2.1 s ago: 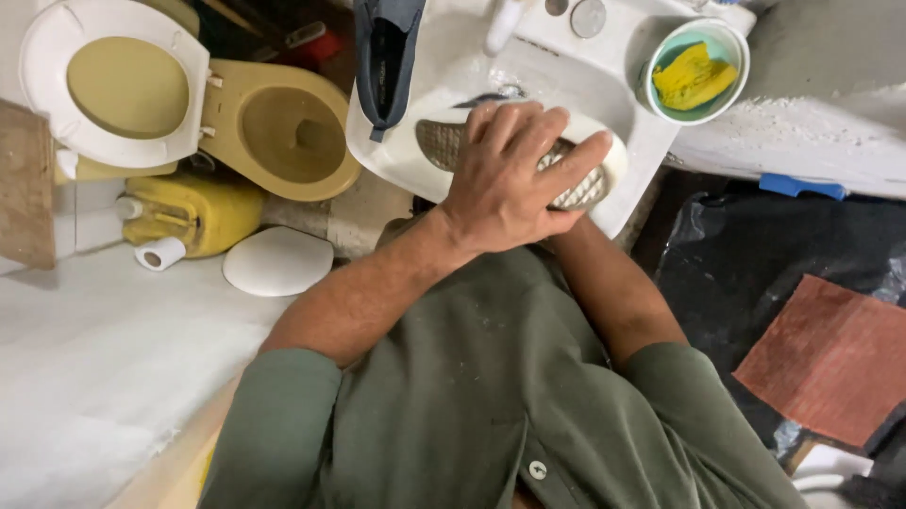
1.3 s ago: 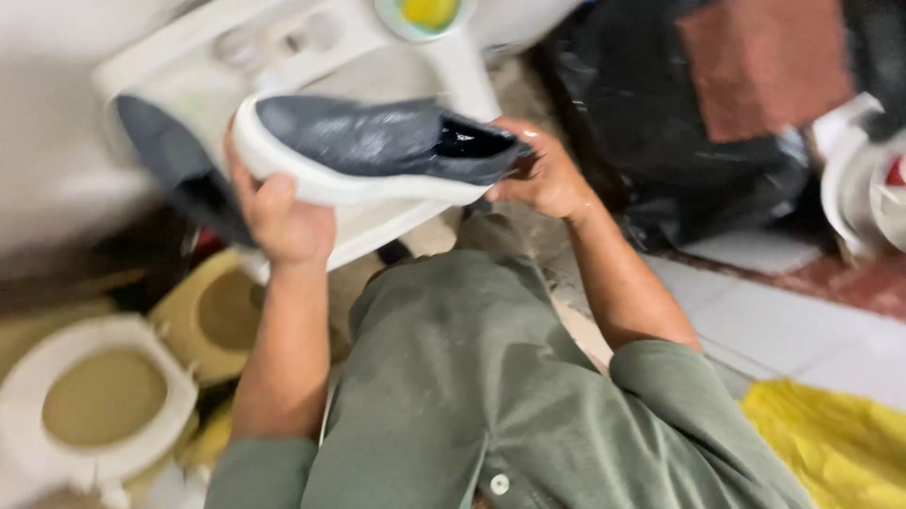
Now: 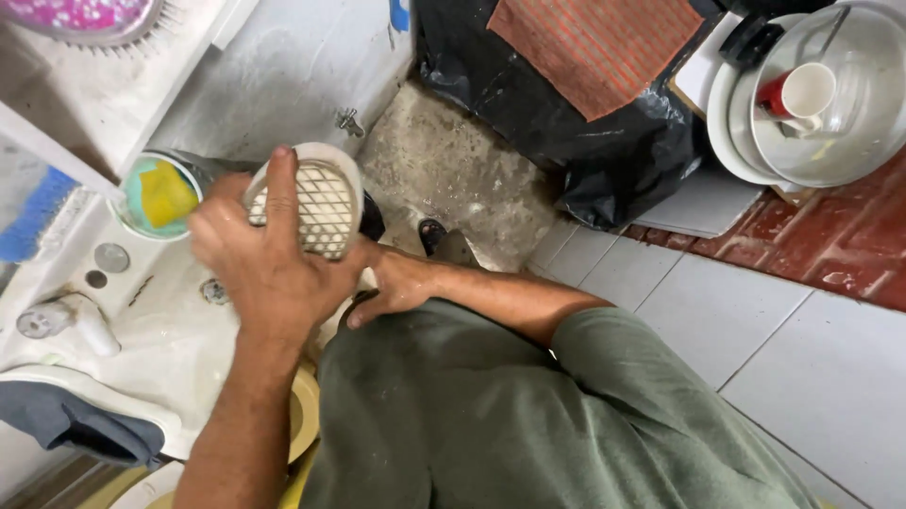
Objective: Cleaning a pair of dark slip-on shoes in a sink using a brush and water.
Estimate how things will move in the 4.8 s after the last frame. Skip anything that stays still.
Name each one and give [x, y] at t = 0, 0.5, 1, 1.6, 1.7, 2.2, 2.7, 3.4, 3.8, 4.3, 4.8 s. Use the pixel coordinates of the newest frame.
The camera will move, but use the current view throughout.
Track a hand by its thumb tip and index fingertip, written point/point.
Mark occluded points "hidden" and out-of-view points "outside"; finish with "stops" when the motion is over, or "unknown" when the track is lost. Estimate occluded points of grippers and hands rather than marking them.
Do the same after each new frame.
dark slip-on shoe with white sole: [304, 208] [509, 7] [500, 36] [487, 77] stops
dark slip-on shoe with white sole: [85, 417] [85, 417] [85, 417] [135, 387] [158, 373] [161, 334] [164, 328] [168, 328] [155, 339] [129, 364] [136, 362]
left hand: [363, 240]/[277, 152] [426, 241]/[375, 161] [159, 371]/[157, 353] [119, 381]/[117, 372] [140, 367]/[141, 361] [148, 330]/[147, 340] [141, 321]/[140, 321] [148, 312]/[148, 314] [121, 347]/[123, 334] [248, 375]/[234, 365] [256, 368]/[246, 367]
right hand: [349, 321]/[321, 250] [535, 87]/[554, 77] unknown

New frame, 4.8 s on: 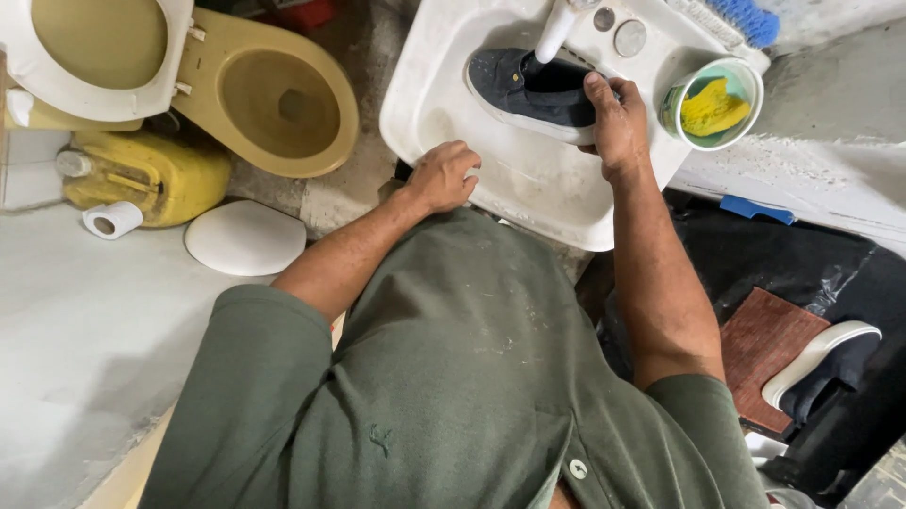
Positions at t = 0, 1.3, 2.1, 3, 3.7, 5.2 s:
dark slip-on shoe with white sole: [535, 93] [544, 95] [543, 97] [544, 108] [530, 106] [489, 119]
left hand: [474, 176]/[474, 165] [474, 174]/[472, 165] [475, 174]/[472, 168] [497, 95]/[484, 89] [486, 87]/[445, 86] [469, 181]/[419, 139]
right hand: [593, 72]/[597, 86] [594, 76]/[598, 87] [598, 83]/[600, 92] [571, 143]/[609, 123] [583, 102]/[580, 99] [528, 99]/[518, 88]

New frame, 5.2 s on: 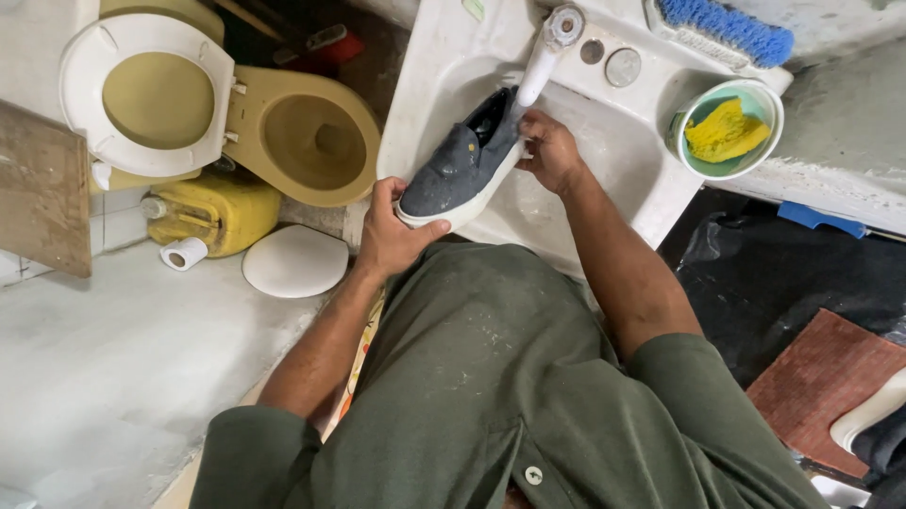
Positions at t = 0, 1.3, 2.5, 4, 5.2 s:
dark slip-on shoe with white sole: [464, 163] [473, 166] [525, 142] [517, 133] [506, 153]
left hand: [449, 224]/[401, 185] [454, 242]/[429, 190] [446, 169]/[452, 118] [484, 103]/[495, 93] [480, 106]/[490, 116]
right hand: [520, 128]/[512, 116] [526, 135]/[510, 118] [576, 137]/[601, 120] [522, 173]/[559, 148] [509, 215]/[519, 178]

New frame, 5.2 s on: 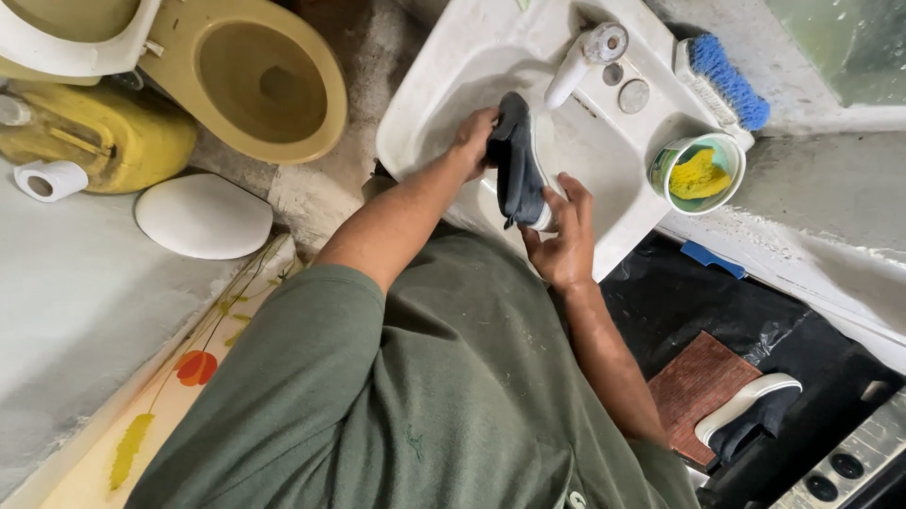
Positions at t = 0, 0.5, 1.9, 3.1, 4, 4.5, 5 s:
dark slip-on shoe with white sole: [521, 158] [548, 183] [555, 142] [547, 139] [511, 156] [486, 147] [494, 150]
left hand: [500, 105]/[498, 117] [520, 91]/[534, 102] [541, 110]/[531, 96] [537, 84]/[524, 99] [466, 154]/[427, 126] [476, 203]/[433, 163] [442, 208]/[453, 216]
right hand: [520, 221]/[546, 188] [565, 248]/[586, 230] [561, 170]/[595, 173] [560, 174]/[594, 165] [597, 150]/[559, 139] [532, 96]/[522, 100] [552, 120]/[537, 100]

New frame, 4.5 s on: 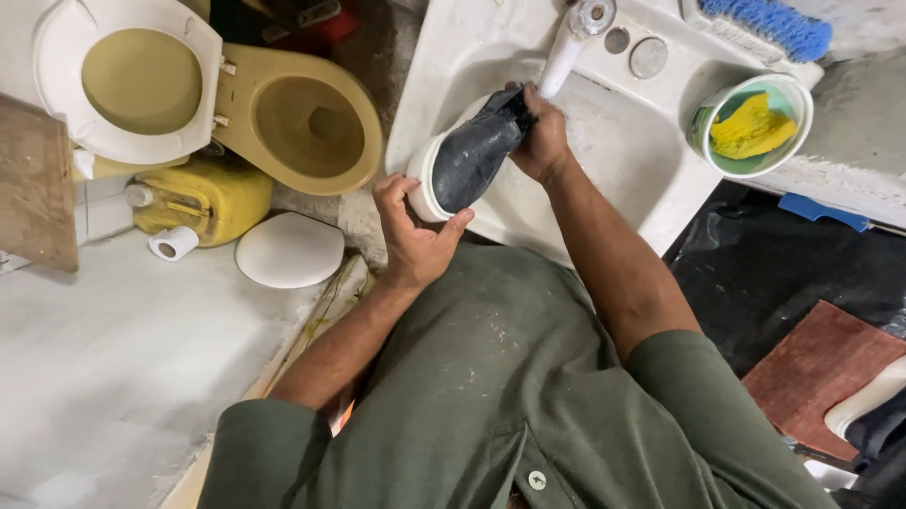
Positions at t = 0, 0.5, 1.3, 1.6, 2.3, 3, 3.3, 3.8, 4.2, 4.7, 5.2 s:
dark slip-on shoe with white sole: [477, 151] [487, 151] [510, 123] [528, 126] [563, 152] [539, 129] [540, 127] [541, 129] [545, 129] [553, 120] [555, 121]
left hand: [468, 212]/[414, 183] [442, 220]/[446, 229] [459, 154]/[451, 116] [475, 129]/[457, 73] [521, 72]/[531, 77] [523, 81]/[521, 84] [516, 90]/[505, 91] [504, 100]/[522, 88] [509, 104]/[529, 86] [518, 100]/[537, 85] [520, 100]/[533, 90]
right hand: [524, 85]/[515, 91] [551, 104]/[531, 87] [584, 125]/[569, 119] [586, 179]/[589, 155] [567, 217]/[621, 178] [547, 176]/[586, 133] [552, 168]/[592, 129] [547, 173]/[588, 131] [599, 116]/[609, 87] [568, 52]/[549, 8] [574, 36]/[554, 12]

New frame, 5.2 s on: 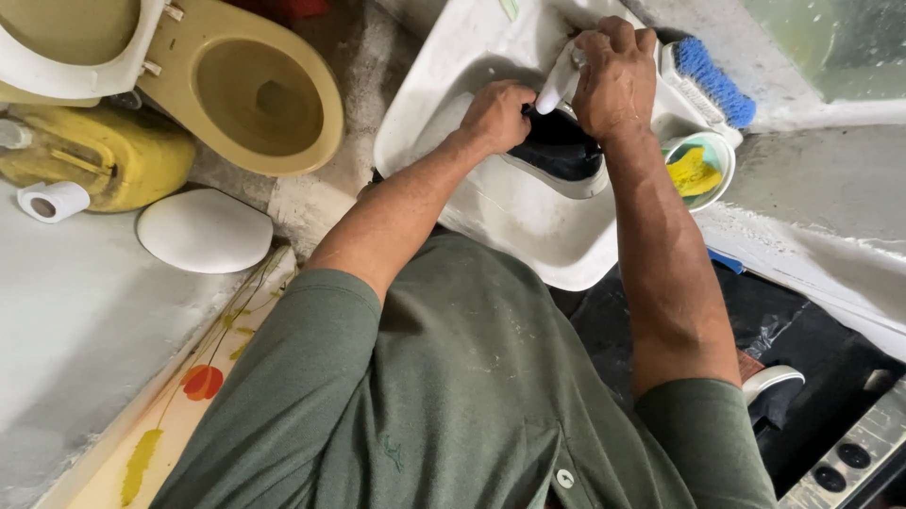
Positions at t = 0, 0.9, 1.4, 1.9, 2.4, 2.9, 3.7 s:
dark slip-on shoe with white sole: [549, 141] [548, 144] [548, 151] [532, 171] [553, 204] [527, 179] [507, 153]
left hand: [521, 116]/[535, 109] [521, 120]/[536, 108] [517, 127]/[534, 120] [511, 150]/[528, 150] [540, 178]/[526, 146] [487, 149]/[502, 136] [535, 142]/[489, 92]
right hand: [594, 68]/[580, 42] [594, 69]/[581, 41] [584, 58]/[588, 31] [589, 69]/[613, 61] [581, 236]/[574, 212] [589, 200]/[562, 187] [536, 157]/[504, 160]

